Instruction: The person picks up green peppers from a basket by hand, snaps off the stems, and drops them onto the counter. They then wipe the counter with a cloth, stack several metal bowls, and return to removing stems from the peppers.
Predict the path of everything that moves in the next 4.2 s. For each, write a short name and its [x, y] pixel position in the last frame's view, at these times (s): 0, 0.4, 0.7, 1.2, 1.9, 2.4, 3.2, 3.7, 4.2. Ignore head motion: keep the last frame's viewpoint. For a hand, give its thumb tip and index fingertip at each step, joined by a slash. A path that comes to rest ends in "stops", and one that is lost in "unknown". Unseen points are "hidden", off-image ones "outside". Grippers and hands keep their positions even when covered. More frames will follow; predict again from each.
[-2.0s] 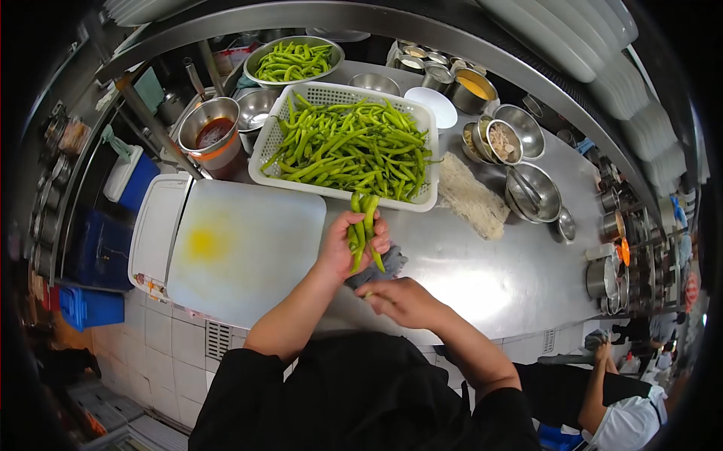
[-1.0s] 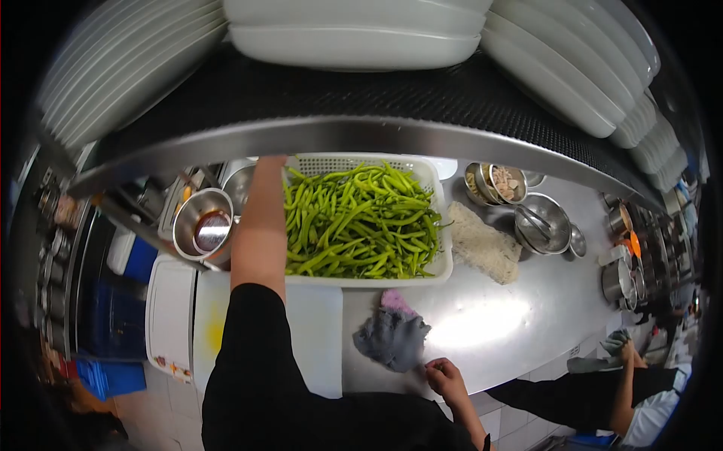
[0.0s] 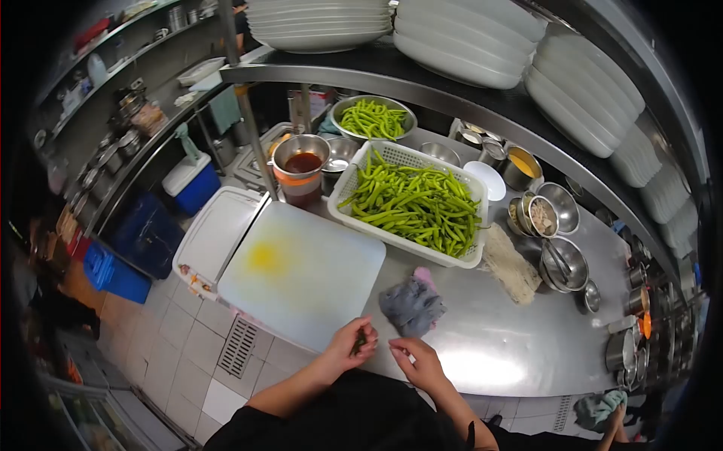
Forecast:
handful of pepper stems: [359, 341] [267, 363] [234, 299] [217, 244] [186, 219] hidden hidden hidden hidden
left hand: [366, 314]/[363, 330] [262, 334]/[265, 347] [226, 272]/[230, 285] [217, 223]/[217, 234] [183, 199]/[185, 208] [244, 122]/[249, 136] [241, 214]/[239, 200] [314, 272]/[303, 248] [328, 246]/[313, 228]
right hand: [394, 351]/[393, 340] [414, 409]/[413, 412] [404, 414]/[406, 421] [352, 389]/[354, 393] [337, 390]/[341, 390] [289, 393]/[291, 395] [315, 418]/[314, 419] outside [402, 442]/[399, 444]

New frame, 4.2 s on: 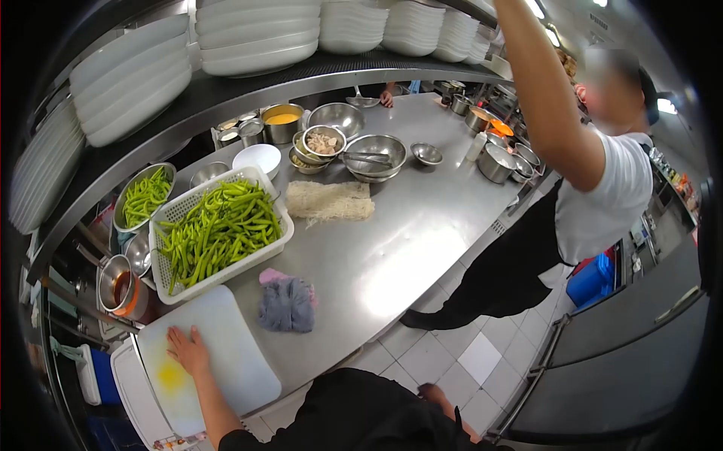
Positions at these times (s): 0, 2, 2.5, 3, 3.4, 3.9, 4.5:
left hand: [192, 328]/[172, 326] [283, 377]/[295, 391] [296, 330]/[276, 350] [287, 279]/[275, 278] [286, 284]/[278, 283] [272, 250]/[267, 258] [228, 150]/[221, 151]
right hand: [416, 385]/[417, 388] [452, 109]/[450, 108] [402, 131]/[401, 124] [405, 202]/[400, 202] [382, 250]/[381, 249] stops

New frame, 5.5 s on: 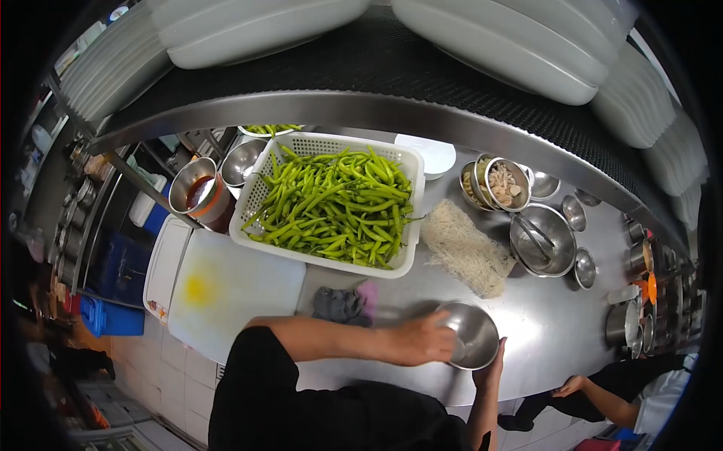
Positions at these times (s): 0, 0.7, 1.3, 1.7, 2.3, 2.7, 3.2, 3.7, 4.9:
steel mixing bowl: [465, 335] [427, 346] [430, 350] [435, 348] [504, 354] [526, 346] [540, 334] [556, 317] [643, 351]
steel mixing bowl: [242, 161] [243, 159] [241, 152] [240, 132] [465, 276] [499, 335] [466, 318] [493, 324] [638, 343]
steel mixing bowl: hidden hidden hidden hidden hidden hidden [501, 321] hidden [635, 338]
left hand: [438, 354]/[438, 352] [252, 159]/[247, 169] [239, 153]/[233, 154] [222, 100]/[221, 99] [425, 261]/[417, 263] [478, 321]/[474, 318] [455, 326]/[461, 313] [474, 312]/[472, 303] [538, 339]/[533, 338]
right hand: [504, 337]/[483, 328] [459, 348]/[458, 353] [458, 350]/[460, 358] [462, 351]/[465, 360] [517, 378]/[514, 386] [540, 365]/[537, 374] [562, 348]/[560, 356] [582, 342]/[578, 350] [633, 364]/[631, 365]

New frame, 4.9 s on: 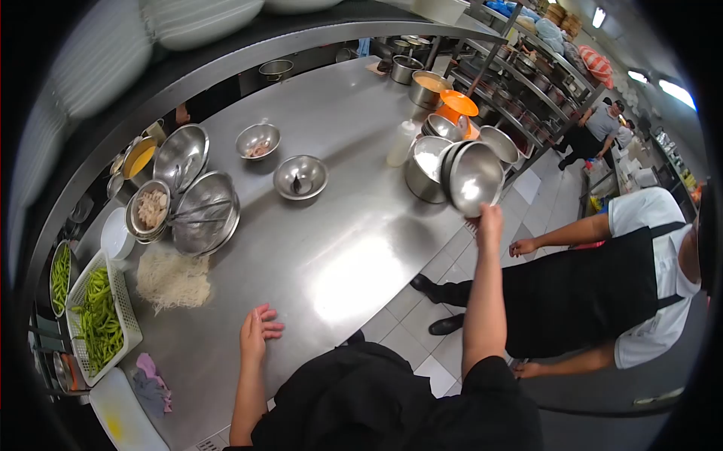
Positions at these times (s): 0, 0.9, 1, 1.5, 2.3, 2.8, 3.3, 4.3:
left hand: [253, 307]/[266, 303] [251, 392]/[263, 384] [251, 421]/[264, 415] outside outside [123, 424]/[119, 429] [124, 427]/[120, 431] unknown
right hand: [482, 199]/[482, 202] [286, 295]/[290, 294] [256, 337]/[254, 334] [223, 390]/[222, 386] [173, 341]/[173, 337] [174, 342]/[173, 338] [173, 342]/[172, 338] [173, 340]/[168, 330]

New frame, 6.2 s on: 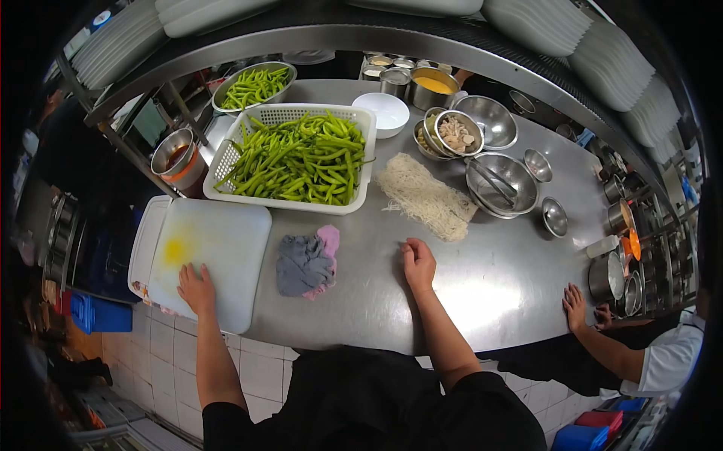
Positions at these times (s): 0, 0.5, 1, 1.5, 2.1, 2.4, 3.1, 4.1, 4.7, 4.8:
grey and pink cloth: [307, 263] [307, 263] [307, 263] [305, 262] [283, 260] stops
bunch of green peppers: hidden hidden hidden hidden hidden [334, 165] [336, 278] hidden [270, 201] [273, 212]
right hand: [408, 244]/[408, 239] [408, 244]/[408, 239] [408, 244]/[409, 239] [323, 276]/[325, 253] [313, 185]/[316, 179] [331, 165]/[334, 163] [348, 265]/[345, 268] [343, 275]/[344, 282] [301, 232]/[302, 236] [290, 244]/[295, 244]

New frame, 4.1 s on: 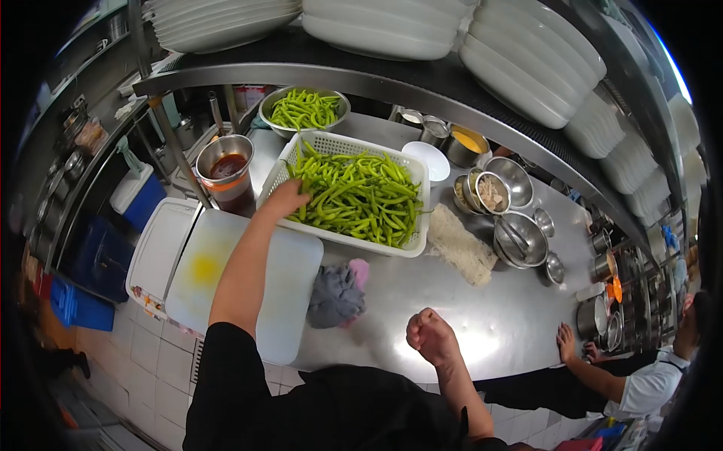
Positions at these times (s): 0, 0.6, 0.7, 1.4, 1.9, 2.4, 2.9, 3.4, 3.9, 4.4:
bunch of green peppers: hidden [369, 242] [370, 253] [362, 272] [362, 292] [363, 231] [363, 181] [341, 305] [248, 351] [273, 406]
left hand: [308, 194]/[303, 183] [368, 221]/[368, 219] [376, 235]/[374, 236] [359, 245]/[362, 256] [368, 264]/[369, 280] [340, 178]/[331, 173] [364, 197]/[362, 179] [345, 314]/[336, 303] [259, 347]/[255, 339] [283, 400]/[279, 398]
right hand: [427, 314]/[425, 320] [400, 276]/[394, 278] [385, 284]/[384, 284] [390, 304]/[381, 303] [377, 318]/[375, 313] [396, 319]/[392, 328] [415, 287]/[409, 284] [349, 295]/[353, 295] [341, 239]/[342, 230] [372, 186]/[374, 181]

